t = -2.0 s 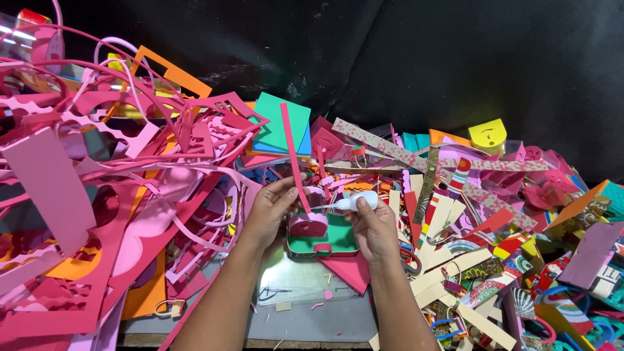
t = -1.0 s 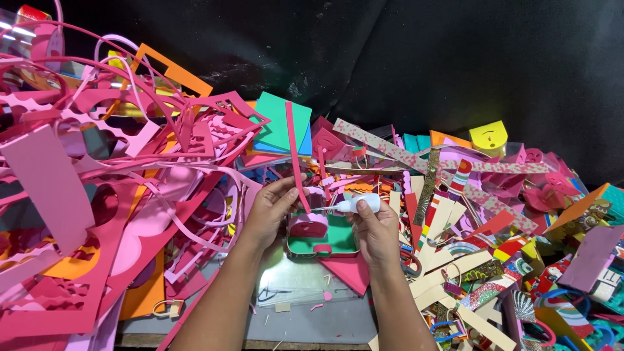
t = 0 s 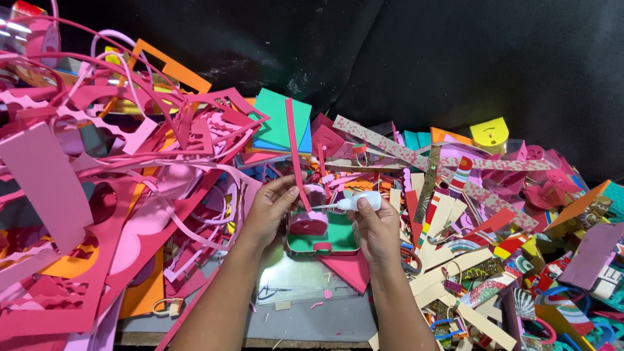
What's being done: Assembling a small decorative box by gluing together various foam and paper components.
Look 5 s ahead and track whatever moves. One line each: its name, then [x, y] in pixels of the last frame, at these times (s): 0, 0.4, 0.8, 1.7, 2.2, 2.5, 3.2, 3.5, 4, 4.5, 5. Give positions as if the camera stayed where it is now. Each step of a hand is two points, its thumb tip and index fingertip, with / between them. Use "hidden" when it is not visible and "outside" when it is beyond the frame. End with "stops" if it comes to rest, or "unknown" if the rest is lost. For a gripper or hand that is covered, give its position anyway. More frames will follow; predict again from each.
small white glue bottle: [360, 202] [360, 202] [361, 202] [415, 194] [372, 206] stops
left hand: [299, 189]/[303, 174] [300, 189]/[306, 174] [302, 189]/[308, 174] [297, 189]/[302, 174] [307, 194]/[309, 177] [318, 202]/[316, 185] [302, 220]/[307, 192] [313, 220]/[317, 193] [320, 214]/[322, 192] stops
right hand: [359, 199]/[357, 192] [360, 198]/[358, 192] [357, 200]/[357, 193] [407, 197]/[435, 183] [384, 204]/[424, 184] [326, 213]/[329, 205] [336, 205]/[341, 207] [338, 204]/[342, 207] [339, 209]/[344, 208] [337, 207]/[342, 207] [333, 207]/[338, 203]

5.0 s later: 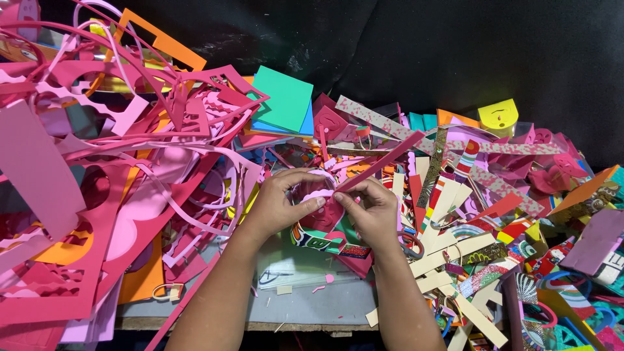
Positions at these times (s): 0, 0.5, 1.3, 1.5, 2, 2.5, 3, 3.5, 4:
decorative foam box with pink strip handle: [324, 217] [319, 220] [323, 223] [320, 226] [321, 186] [314, 173] [312, 170] stops
left hand: [322, 200]/[324, 177] [321, 208]/[319, 179] [315, 212]/[317, 185] [315, 217]/[317, 188] [305, 182]/[307, 179] [312, 193]/[290, 156] [311, 192]/[295, 159] [313, 196]/[293, 143] [310, 195]/[257, 144]
right hand: [335, 194]/[341, 190] [327, 197]/[332, 194] [350, 189]/[354, 174] [332, 205]/[331, 187] [328, 191]/[345, 167] [336, 206]/[349, 173] [333, 197]/[346, 176] [334, 200]/[344, 177] [363, 183]/[366, 172]

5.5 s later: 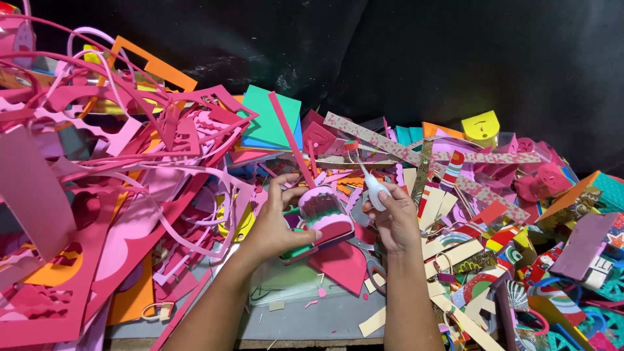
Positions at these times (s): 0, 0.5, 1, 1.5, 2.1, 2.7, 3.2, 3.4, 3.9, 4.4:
decorative foam box with pink strip handle: [318, 223] [310, 219] [309, 218] [310, 217] [310, 218] [315, 257] [321, 265] [322, 263] [312, 261] [321, 260]
small white glue bottle: [376, 192] [378, 202] [373, 206] [372, 208] [381, 203] [363, 202] hidden hidden hidden [357, 202]
left hand: [315, 239]/[295, 179] [308, 218]/[280, 173] [305, 214]/[279, 173] [307, 215]/[280, 174] [306, 214]/[280, 174] [311, 248]/[314, 216] [324, 264]/[321, 214] [320, 262]/[319, 210] [320, 253]/[319, 208] [324, 259]/[324, 213]
right hand: [379, 193]/[376, 183] [383, 201]/[378, 192] [373, 203]/[370, 196] [370, 206]/[368, 199] [379, 201]/[379, 195] [363, 204]/[375, 195] [338, 200]/[334, 188] [340, 211]/[338, 204] [342, 259]/[337, 244] [360, 204]/[360, 184]

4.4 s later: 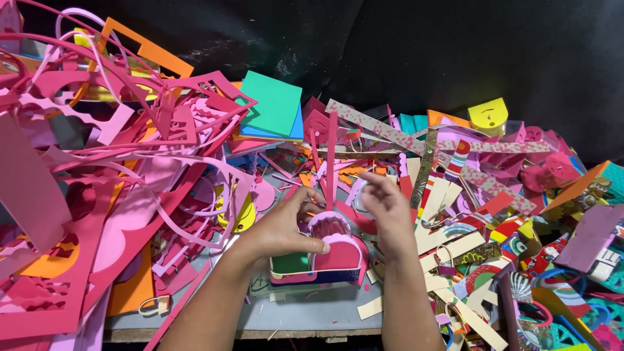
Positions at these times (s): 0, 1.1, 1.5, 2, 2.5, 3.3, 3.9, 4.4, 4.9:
decorative foam box with pink strip handle: [320, 253] [314, 251] [312, 250] [314, 245] [321, 214] [327, 222] [315, 236] [315, 219] [314, 221]
left hand: [323, 252]/[323, 204] [322, 246]/[323, 196] [323, 247]/[322, 196] [320, 239]/[320, 192] [311, 204]/[289, 166] [318, 215]/[301, 171] [313, 250]/[314, 196] [320, 239]/[312, 172] [324, 244]/[318, 173]
right hand: [361, 195]/[361, 175] [337, 235]/[330, 219] [334, 240]/[328, 221] [331, 231]/[341, 201] [340, 202]/[336, 196] [371, 185]/[351, 185] [349, 208]/[324, 201] [327, 247]/[343, 171] [321, 239]/[326, 191]

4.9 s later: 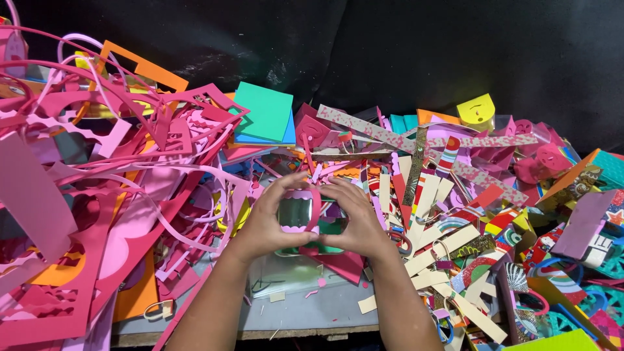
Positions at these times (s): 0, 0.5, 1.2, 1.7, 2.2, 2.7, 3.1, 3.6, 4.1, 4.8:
decorative foam box with pink strip handle: [307, 221] [311, 221] [309, 223] [303, 213] [302, 205] [307, 194] [304, 196] [304, 205] [305, 206] [114, 36]
left hand: [316, 242]/[308, 174] [300, 237]/[294, 167] [295, 242]/[292, 171] [290, 219]/[279, 168] [288, 214]/[268, 160] [288, 208]/[273, 164] [285, 206]/[273, 165] [283, 210]/[279, 168] [288, 211]/[280, 169] [41, 62]/outside
right hand: [316, 239]/[317, 192] [316, 236]/[332, 167] [341, 202]/[349, 164] [336, 203]/[343, 164] [341, 196]/[339, 172] [347, 191]/[342, 171] [343, 191]/[337, 174] [341, 198]/[339, 181] [344, 195]/[343, 179] [351, 179]/[349, 169]

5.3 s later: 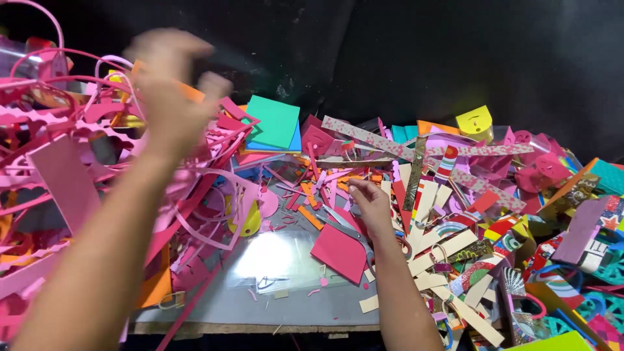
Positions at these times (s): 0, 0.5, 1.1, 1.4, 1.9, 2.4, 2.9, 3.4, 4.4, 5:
green foam square: [272, 123] [279, 115] [322, 203] [302, 223] [297, 223] [295, 223] [297, 223] [294, 245] stops
dark pink foam square: [339, 253] [339, 253] [339, 253] [339, 253] [339, 253] [339, 253] [334, 245] [323, 206] [280, 195] [290, 210]
gray-handled scissors: [358, 234] [358, 234] [358, 234] [355, 238] [350, 246] [390, 231] [381, 243] stops
left hand: [216, 76]/[210, 45] [299, 137]/[258, 103] [313, 244]/[315, 194] [300, 227]/[284, 205] [292, 220]/[281, 196] [289, 219]/[280, 197] [292, 222]/[284, 196] [304, 225]/[303, 204] [271, 197]/[250, 171] [281, 206]/[266, 177]
right hand: [349, 189]/[349, 179] [344, 192]/[345, 181] [357, 188]/[341, 183] [342, 203]/[341, 197] [351, 256]/[362, 244] [395, 237]/[407, 225] [332, 252]/[344, 205] [350, 199]/[356, 181] [380, 207]/[378, 201] [317, 225]/[316, 211]

